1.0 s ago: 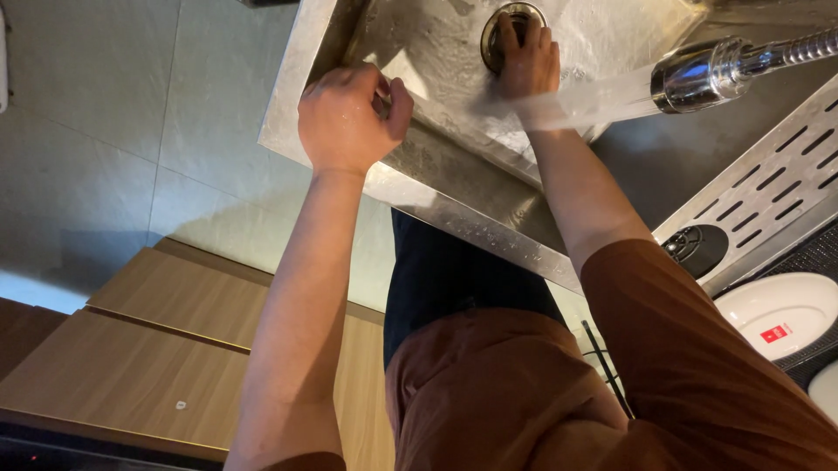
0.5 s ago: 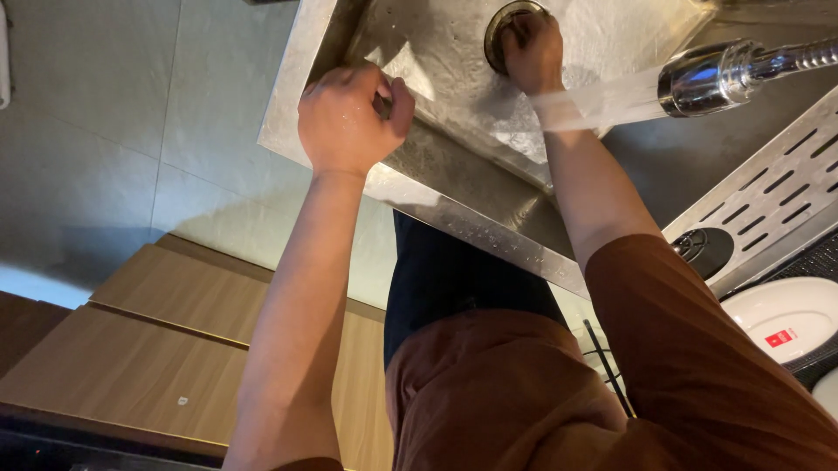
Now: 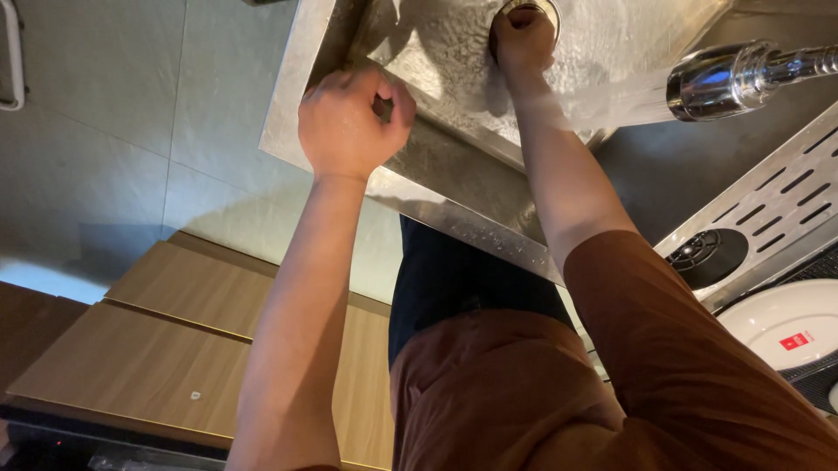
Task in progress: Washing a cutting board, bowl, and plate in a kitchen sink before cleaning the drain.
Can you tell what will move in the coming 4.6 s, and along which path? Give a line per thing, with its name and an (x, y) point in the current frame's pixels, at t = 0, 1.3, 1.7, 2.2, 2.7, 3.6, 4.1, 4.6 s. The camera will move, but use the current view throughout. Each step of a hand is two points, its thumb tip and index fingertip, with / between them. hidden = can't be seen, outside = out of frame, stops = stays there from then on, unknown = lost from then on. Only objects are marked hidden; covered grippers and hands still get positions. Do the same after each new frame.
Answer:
left hand: (395, 86)/(381, 103) (395, 90)/(381, 108) (399, 92)/(385, 109) (397, 90)/(384, 109) (395, 85)/(379, 108) (590, 170)/(594, 152) (510, 267)/(519, 235) (331, 338)/(296, 291)
right hand: (499, 15)/(510, 16) (503, 13)/(508, 20) (505, 13)/(518, 12) (504, 27)/(514, 30) (533, 86)/(530, 88) outside (711, 126)/(733, 104) (582, 330)/(624, 304)

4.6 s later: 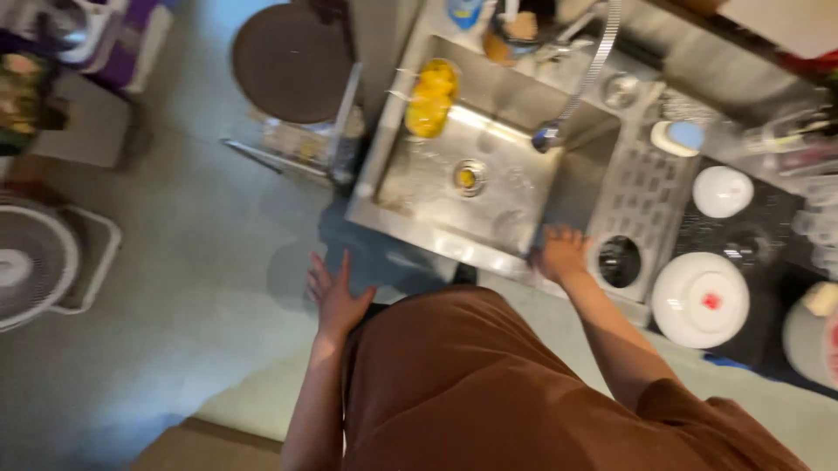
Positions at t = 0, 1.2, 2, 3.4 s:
oval metal food-scrap basket: (432, 97) hidden (7, 419) (18, 297)
left hand: (373, 288)/(346, 251) (202, 412)/(199, 407) outside (145, 428)/(149, 419)
right hand: (530, 250)/(544, 227) (537, 254)/(538, 245) (54, 365)/(71, 364) (74, 274)/(80, 279)

